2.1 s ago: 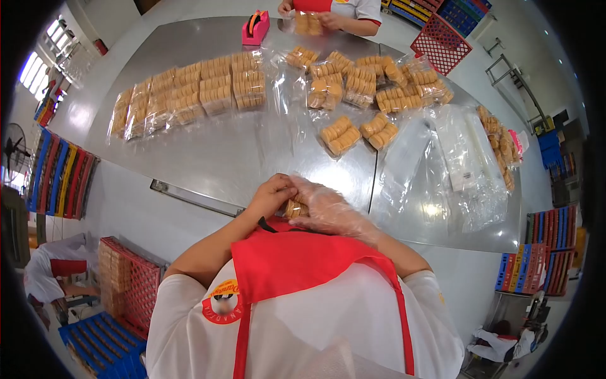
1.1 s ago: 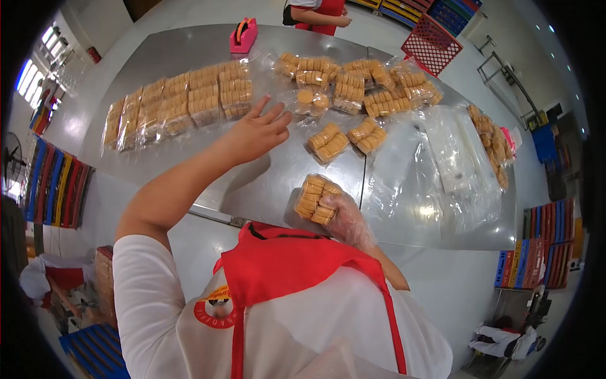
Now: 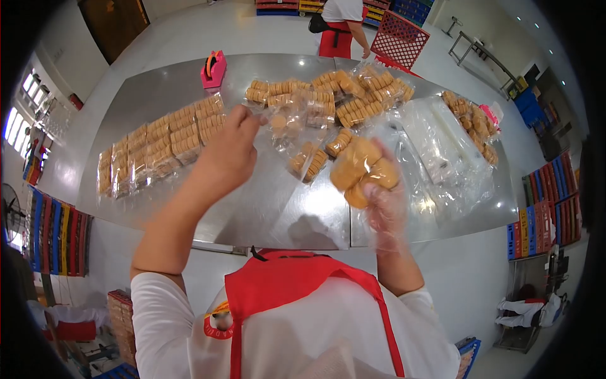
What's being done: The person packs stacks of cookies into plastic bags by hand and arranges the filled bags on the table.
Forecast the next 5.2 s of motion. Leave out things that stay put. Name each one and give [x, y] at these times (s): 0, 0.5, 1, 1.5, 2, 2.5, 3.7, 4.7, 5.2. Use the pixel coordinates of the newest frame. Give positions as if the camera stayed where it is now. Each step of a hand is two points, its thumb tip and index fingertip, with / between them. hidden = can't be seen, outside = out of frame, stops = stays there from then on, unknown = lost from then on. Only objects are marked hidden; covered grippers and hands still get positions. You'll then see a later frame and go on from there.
small wrapped cookie pack: [364, 172] [296, 218] [301, 190] [284, 143] [270, 106] [232, 172] [251, 170] stops
large clear plastic bag: [292, 123] [242, 145] [261, 128] [271, 150] [263, 134] [237, 189] [263, 182] [264, 188] [264, 188]
small wrapped cookie pack: [341, 142] [341, 142] [341, 142] [341, 142] [341, 142] [341, 142] [341, 142] [333, 155] [287, 224]
left hand: [244, 144]/[263, 121] [247, 189]/[266, 127] [272, 179]/[297, 130] [302, 197]/[316, 165] [235, 174]/[173, 129] [190, 146]/[218, 121] [270, 205]/[276, 206] [290, 193]/[284, 176] [274, 199]/[275, 196]
right hand: [366, 186]/[375, 139] [279, 236]/[290, 197] [298, 202]/[302, 160] [295, 139]/[284, 132] [255, 125]/[272, 86] [233, 183]/[210, 162] [255, 181]/[243, 165] [342, 160]/[327, 141] [297, 194]/[295, 193]

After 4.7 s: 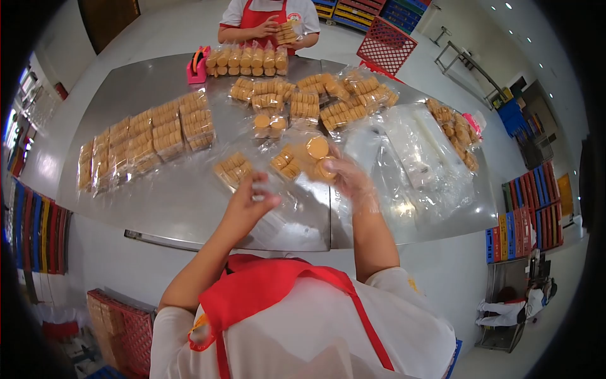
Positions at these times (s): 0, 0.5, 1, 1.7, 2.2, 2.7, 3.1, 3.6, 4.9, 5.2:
small wrapped cookie pack: [234, 171] [234, 171] [234, 171] [234, 171] [234, 171] [234, 171] [237, 176] [241, 185] [239, 173] [235, 166]
large clear plastic bag: [254, 188] [254, 188] [254, 188] [254, 188] [254, 188] [252, 187] [285, 176] [266, 194] [253, 194] [248, 188]
small wrapped cookie pack: [317, 157] [270, 225] [261, 255] [246, 262] [267, 227] [339, 216] [338, 194] [294, 196] [243, 179] [235, 171]
left hand: [273, 193]/[267, 177] [257, 199]/[257, 196] [239, 232]/[238, 237] [224, 250]/[229, 245] [259, 224]/[259, 229] [292, 221]/[294, 215] [276, 191]/[299, 168] [302, 227]/[308, 209] [284, 226]/[283, 187] [238, 185]/[218, 175]
right hand: [326, 163]/[311, 143] [280, 195]/[277, 193] [263, 221]/[261, 224] [252, 241]/[241, 242] [299, 235]/[265, 192] [349, 221]/[350, 192] [329, 213]/[358, 166] [300, 209]/[297, 193] [248, 191]/[247, 192] [239, 183]/[234, 185]

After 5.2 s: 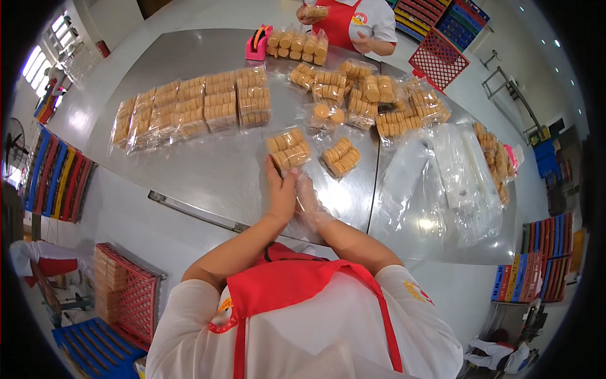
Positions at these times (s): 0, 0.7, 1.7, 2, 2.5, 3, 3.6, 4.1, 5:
small wrapped cookie pack: [288, 150] [283, 144] [296, 178] [278, 143] stops
large clear plastic bag: [298, 175] [297, 175] [297, 180] [276, 146] stops
small wrapped cookie pack: [290, 155] [285, 150] [296, 196] [275, 160] stops
small wrapped cookie pack: [341, 157] [341, 157] [341, 157] [341, 157] [340, 177] [328, 212] [315, 235] [316, 223] [309, 222]
left hand: [289, 170]/[268, 156] [277, 180]/[281, 166] [292, 213]/[276, 170] [277, 175]/[267, 153] [301, 224]/[303, 204] [325, 211]/[314, 183] [303, 211]/[301, 204] [298, 203]/[297, 197] [297, 210]/[302, 201]
right hand: [289, 168]/[283, 169] [307, 221]/[308, 220] [300, 208]/[310, 177] [298, 183]/[311, 155] [334, 183]/[350, 158] [349, 204]/[347, 187] [336, 205]/[327, 208] [329, 204]/[325, 202] [324, 199]/[317, 200]

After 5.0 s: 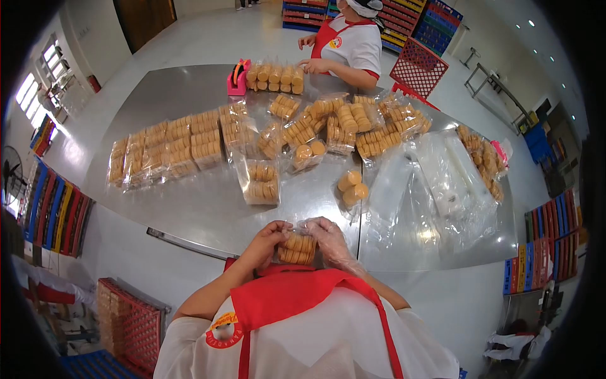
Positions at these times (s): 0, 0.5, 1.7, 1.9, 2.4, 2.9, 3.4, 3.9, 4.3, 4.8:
large clear plastic bag: [259, 178] [259, 178] [259, 178] [259, 178] [259, 178] [259, 178] [259, 178] [255, 167] [267, 181] [277, 198]
small wrapped cookie pack: [261, 191] [261, 191] [261, 191] [261, 191] [261, 191] [261, 191] [261, 191] [259, 191] [260, 181] [260, 171]
small wrapped cookie pack: [296, 248] [295, 251] [296, 261] [295, 262] [294, 262] [281, 255] [313, 152] [238, 124] [260, 167] [279, 203]
left hand: [286, 238]/[289, 229] [282, 236]/[286, 230] [285, 249]/[290, 240] [282, 250]/[289, 241] [281, 249]/[286, 244] [283, 236]/[289, 234] [251, 121]/[249, 114] [225, 139]/[241, 120] [248, 164]/[261, 129] [282, 247]/[295, 230]
right hand: [309, 226]/[303, 227] [306, 231]/[301, 230] [311, 243]/[302, 241] [311, 245]/[301, 242] [308, 246]/[297, 242] [277, 272]/[274, 224] [319, 159]/[316, 116] [257, 141]/[237, 117] [261, 183]/[249, 174] [267, 208]/[255, 190]

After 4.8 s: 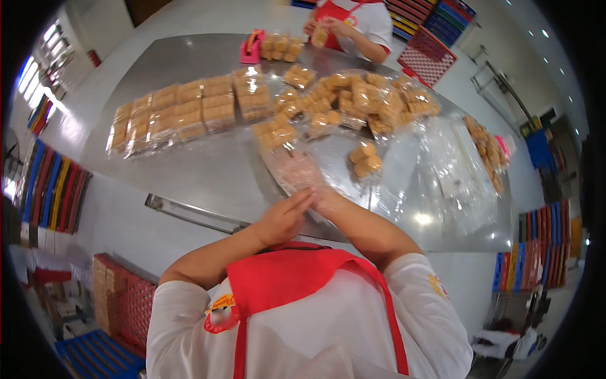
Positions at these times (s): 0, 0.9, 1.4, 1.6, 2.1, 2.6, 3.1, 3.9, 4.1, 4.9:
small wrapped cookie pack: [365, 160] [364, 156] [354, 194] [342, 204] [311, 230] [304, 234] [308, 237] [303, 246] [305, 247] [312, 194]
left hand: [298, 212]/[315, 194] [297, 203]/[303, 191] [336, 201]/[336, 166] [348, 212]/[344, 169] [296, 204]/[295, 206] [305, 208]/[299, 207] [293, 211]/[288, 214] [282, 227]/[294, 227] [293, 229]/[297, 231] [304, 190]/[308, 200]
right hand: [281, 173]/[271, 153] [366, 170]/[380, 162] [364, 180]/[370, 178] [363, 170]/[363, 162] [324, 195]/[319, 200] [312, 204]/[308, 206] [318, 205]/[311, 206] [316, 241]/[310, 230] [317, 242]/[312, 226] [355, 195]/[323, 168]

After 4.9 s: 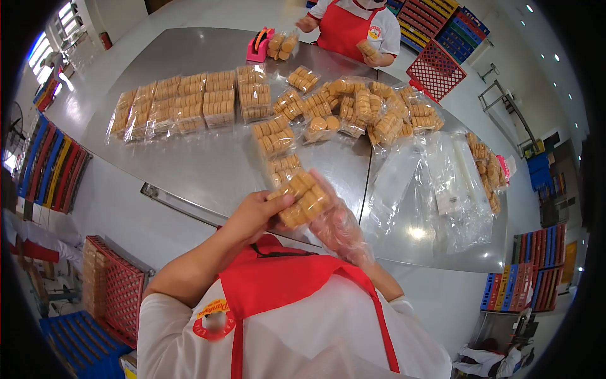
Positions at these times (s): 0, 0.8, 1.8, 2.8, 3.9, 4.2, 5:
small wrapped cookie pack: [273, 135] [273, 135] [277, 159] [269, 168] hidden hidden [300, 199]
large clear plastic bag: [281, 161] [288, 167] [300, 186] [295, 193] [290, 182] [299, 188] [297, 158]
small wrapped cookie pack: [274, 137] [274, 137] [277, 161] [269, 170] hidden hidden [300, 200]
small wrapped cookie pack: [284, 169] [284, 169] [304, 191] [297, 193] hidden hidden [300, 148]
small wrapped cookie pack: [301, 199] [320, 237] [333, 189] [310, 206] hidden hidden [300, 136]
left hand: [293, 194]/[296, 205] [306, 219]/[311, 211] [341, 229]/[344, 213] [332, 238]/[337, 223] [278, 152]/[287, 124] [292, 161]/[308, 131] [293, 183]/[275, 113]
right hand: [342, 205]/[313, 174] [329, 234]/[315, 226] [332, 211]/[324, 202] [329, 201]/[317, 196] [285, 160]/[283, 162] [294, 171]/[294, 172] [279, 54]/[291, 51]

